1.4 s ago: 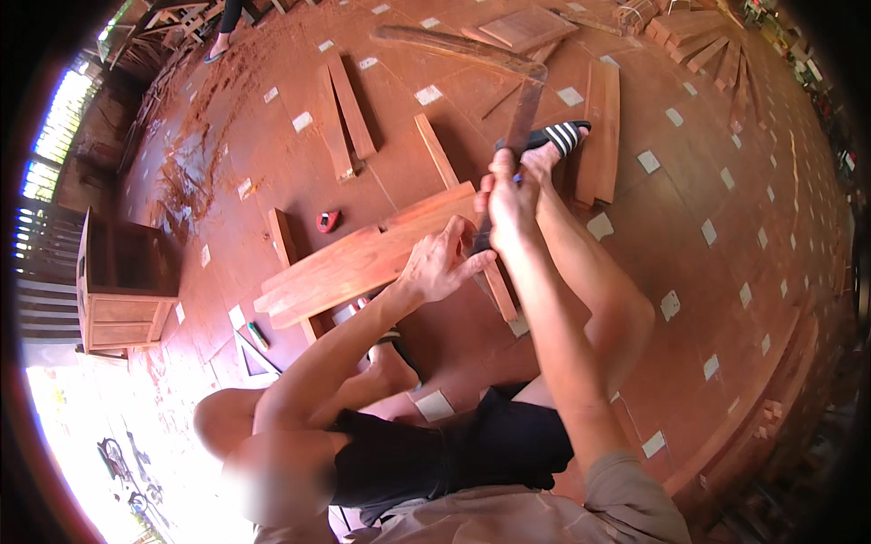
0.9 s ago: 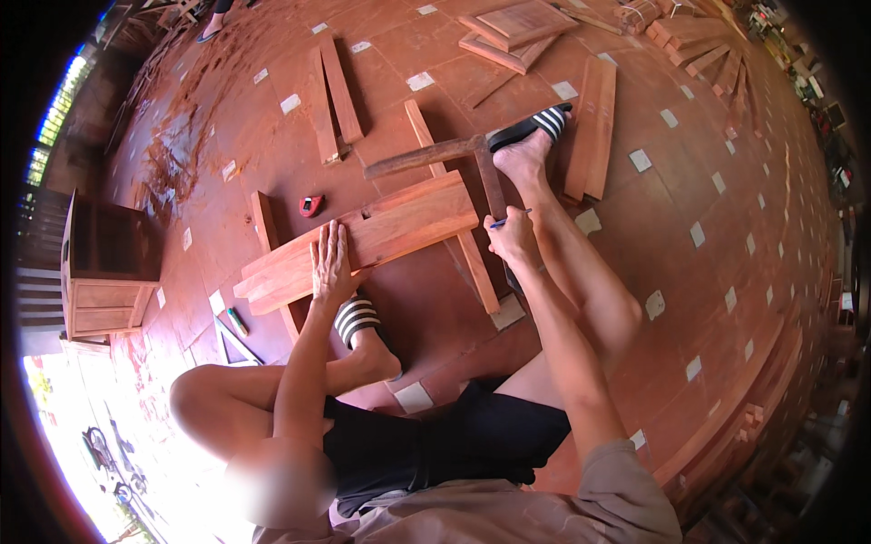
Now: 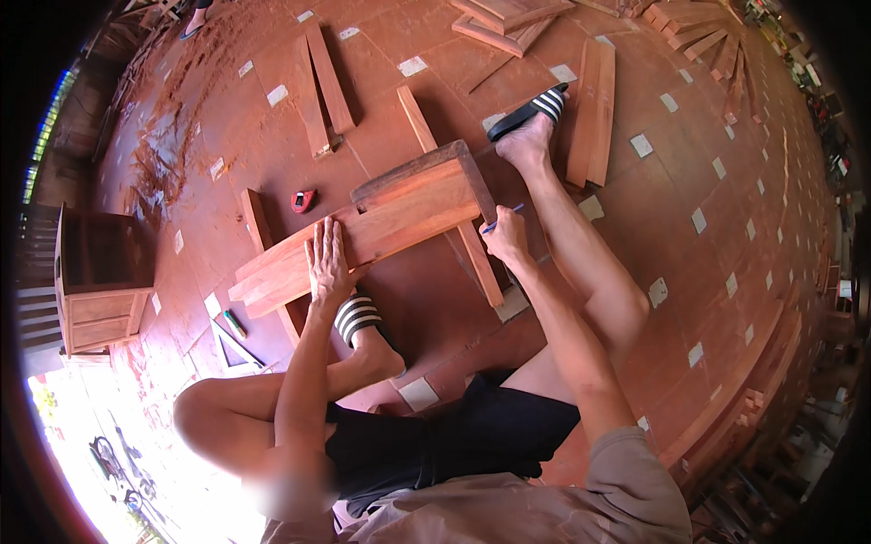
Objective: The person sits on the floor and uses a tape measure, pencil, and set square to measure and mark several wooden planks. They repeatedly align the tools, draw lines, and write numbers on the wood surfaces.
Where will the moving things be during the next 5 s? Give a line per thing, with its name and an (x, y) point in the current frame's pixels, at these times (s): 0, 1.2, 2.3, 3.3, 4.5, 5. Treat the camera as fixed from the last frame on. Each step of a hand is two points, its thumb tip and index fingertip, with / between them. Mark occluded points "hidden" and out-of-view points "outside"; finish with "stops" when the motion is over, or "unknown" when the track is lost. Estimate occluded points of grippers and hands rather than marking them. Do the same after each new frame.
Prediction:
dark L-shaped try square: (468, 163) (469, 164) (469, 168) (439, 172) (433, 179) (433, 179)
blue pen: (498, 222) (499, 222) (498, 230) (483, 235) (531, 192) (539, 181)
right hand: (488, 224)/(494, 224) (486, 223)/(495, 225) (485, 229)/(497, 230) (457, 227)/(474, 231) (513, 183)/(509, 184) (527, 184)/(546, 163)

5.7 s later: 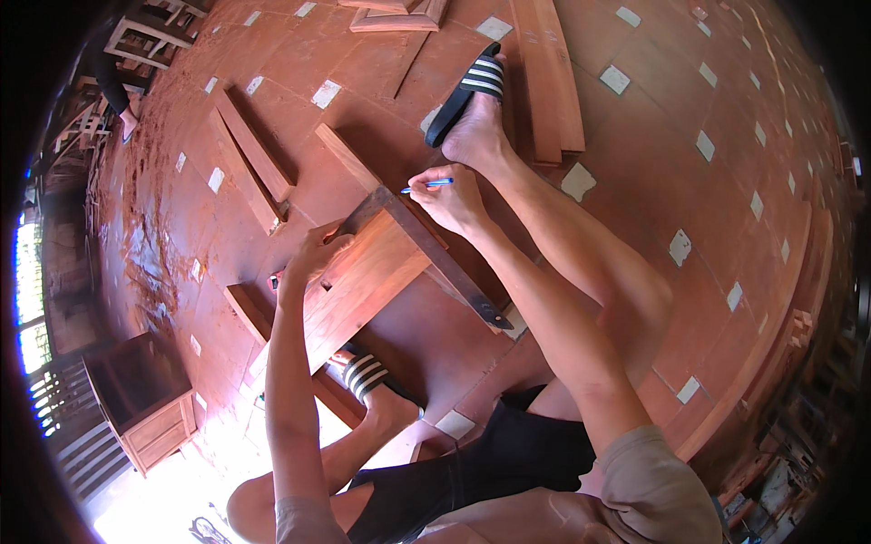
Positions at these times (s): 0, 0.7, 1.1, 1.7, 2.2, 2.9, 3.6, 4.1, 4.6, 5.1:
dark L-shaped try square: (396, 209) (397, 208) (398, 208) (397, 207) (391, 166) (409, 147) (400, 150) stops
blue pen: (429, 185) (422, 192) (464, 229) (460, 235) (479, 252) (479, 214) (466, 215) (488, 186) (495, 169) (500, 172)
red tape measure: (275, 280) (275, 280) (275, 280) (275, 280) (275, 280) (286, 274) (275, 281) (335, 315) (319, 330) (321, 331)
left hand: (352, 238)/(348, 218) (353, 239)/(349, 221) (353, 238)/(351, 221) (352, 237)/(349, 221) (338, 206)/(333, 192) (299, 275)/(286, 260) (261, 262)/(284, 256) (350, 306)/(343, 288) (332, 319)/(326, 314) (333, 320)/(327, 315)
right hand: (412, 186)/(415, 188) (408, 195)/(410, 194) (448, 232)/(448, 233) (443, 235)/(443, 232) (453, 252)/(467, 231) (462, 220)/(469, 196) (445, 213)/(441, 195) (456, 207)/(455, 195) (469, 178)/(469, 167) (473, 171)/(472, 157)

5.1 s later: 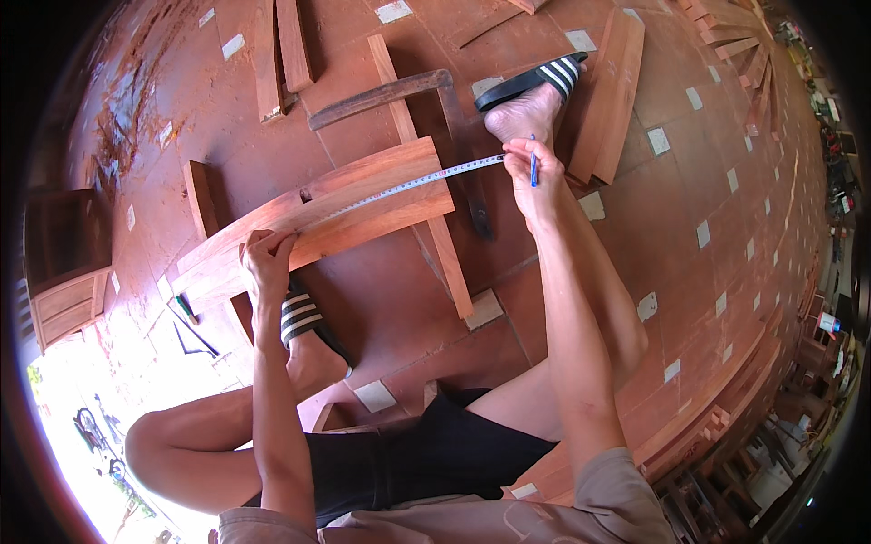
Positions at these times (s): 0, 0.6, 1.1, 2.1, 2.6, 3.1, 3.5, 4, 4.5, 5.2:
blue pen: (533, 165) (495, 159) (480, 168) (475, 171) (497, 167) (595, 187) (523, 226) (512, 224) (505, 228) (502, 231)
red tape measure: (274, 246) (274, 245) (275, 246) (276, 244) (275, 245) (165, 150) (155, 211) (221, 256) stops
left hand: (290, 239)/(285, 232) (290, 238)/(286, 230) (291, 238)/(287, 231) (292, 238)/(288, 230) (295, 241)/(296, 231) (217, 124)/(221, 117) (196, 201)/(196, 189) (238, 266)/(242, 257) (245, 278)/(244, 261) (236, 276)/(245, 266)
right hand: (509, 151)/(513, 138) (455, 167)/(458, 162) (440, 180)/(443, 174) (439, 180)/(442, 174) (456, 175)/(455, 169) (564, 166)/(560, 158) (501, 210)/(502, 198) (484, 214)/(485, 204) (481, 213)/(481, 203) (478, 217)/(477, 206)

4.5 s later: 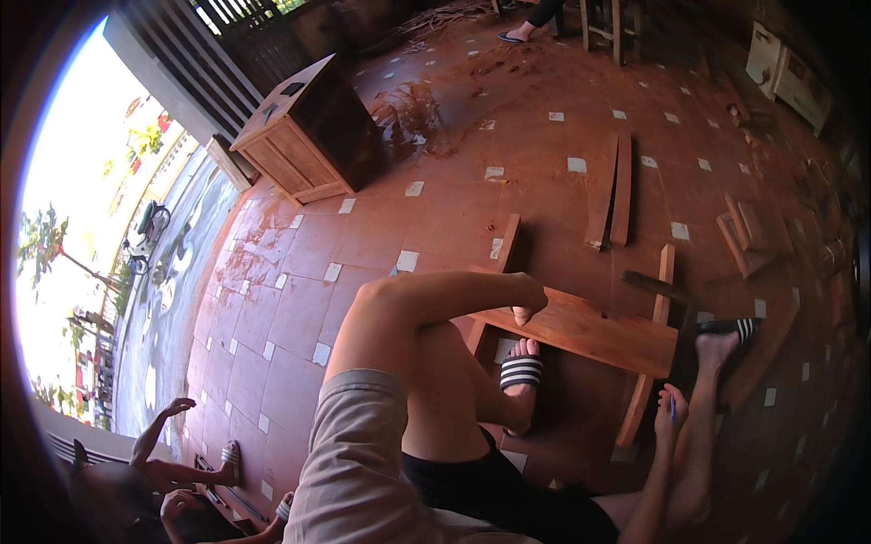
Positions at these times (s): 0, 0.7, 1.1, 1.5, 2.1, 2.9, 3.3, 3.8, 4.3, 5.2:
dark L-shaped try square: (689, 309) (689, 309) (689, 309) (689, 309) (689, 309) (689, 309) (689, 309) (689, 310) (710, 300) (651, 327)
blue pen: (672, 407) (670, 407) (667, 407) (664, 403) (666, 404) (674, 400) (668, 392) (671, 386) (681, 386) (642, 397)
red tape measure: (529, 302) (527, 300) (520, 303) (515, 297) (516, 294) (555, 266) (564, 277) (555, 285) (579, 291) hidden
left hand: (519, 322)/(520, 312) (518, 316)/(522, 315) (506, 318)/(506, 313) (507, 311)/(511, 306) (512, 309)/(513, 300) (560, 281)/(558, 270) (567, 286)/(561, 278) (563, 292)/(557, 283) (637, 268)/(641, 246) (620, 313)/(618, 300)
right hand: (668, 390)/(667, 385) (665, 391)/(665, 385) (661, 393)/(662, 388) (661, 390)/(663, 384) (663, 391)/(666, 383) (679, 387)/(680, 377) (659, 386)/(675, 376) (661, 382)/(677, 377) (676, 377)/(684, 381) (646, 378)/(643, 381)

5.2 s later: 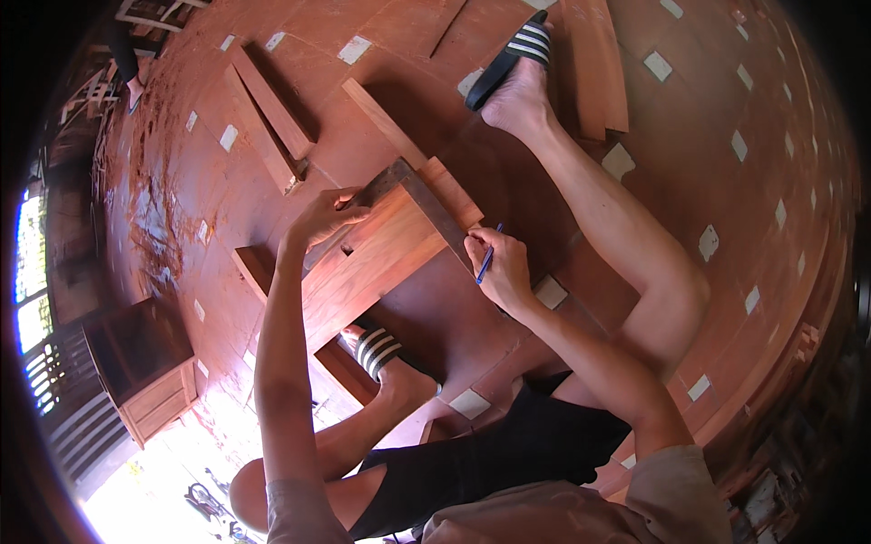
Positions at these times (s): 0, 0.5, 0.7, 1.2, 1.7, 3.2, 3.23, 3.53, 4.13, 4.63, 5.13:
dark L-shaped try square: (412, 184) (414, 182) (414, 182) (413, 181) (413, 182) (413, 184) (412, 185) (414, 180) (401, 144) (307, 118) (322, 117)
blue pen: (489, 254) (490, 253) (489, 251) (490, 249) (473, 173) (481, 191) (476, 180) (460, 174) (515, 259) (389, 170) (362, 147)
left hand: (370, 214)/(365, 194) (366, 210)/(362, 189) (366, 211)/(363, 189) (368, 210)/(365, 186) (371, 210)/(366, 190) (369, 213)/(366, 189) (369, 211)/(366, 188) (368, 208)/(364, 186) (344, 179)/(345, 172) (217, 320)/(209, 303) (279, 386)/(271, 343)
right hand: (466, 238)/(471, 237) (470, 235)/(473, 232) (472, 236)/(473, 232) (473, 232)/(473, 229) (447, 164)/(449, 165) (460, 196)/(464, 198) (453, 182)/(457, 185) (437, 178)/(441, 179) (475, 260)/(493, 251) (358, 193)/(377, 196) (344, 168)/(354, 164)

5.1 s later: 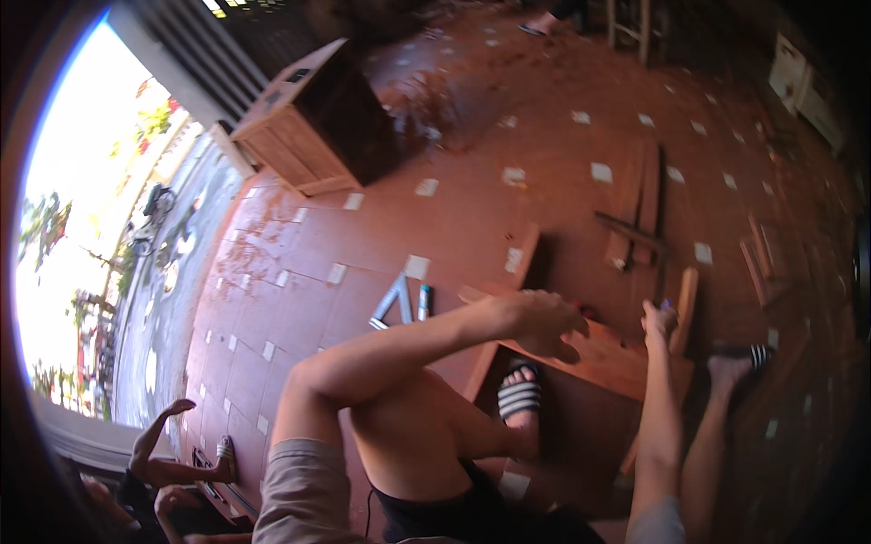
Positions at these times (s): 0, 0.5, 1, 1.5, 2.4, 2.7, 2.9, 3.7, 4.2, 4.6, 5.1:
blue pen: (666, 306) (659, 309) (579, 307) (607, 273) (640, 390) (617, 404) (596, 415) (705, 386) stops
red tape measure: (584, 311) (584, 311) hidden hidden (625, 403) (605, 423) (589, 420) (437, 279) (434, 280) (429, 278) (424, 279)
left hand: (570, 360)/(579, 330) (541, 338)/(547, 313) (550, 335)/(556, 309) (573, 342)/(581, 314) (596, 404)/(621, 361) (585, 435)/(610, 392) (574, 432)/(583, 396) (444, 284)/(448, 281) (441, 286)/(439, 284) (433, 280)/(432, 278) (427, 280)/(428, 278)
right hand: (645, 299)/(651, 306) (654, 297)/(665, 295) (572, 310)/(590, 301) (589, 272)/(593, 275) (626, 379)/(619, 374) (589, 405)/(592, 391) (568, 412)/(572, 401) (692, 381)/(693, 380) stops

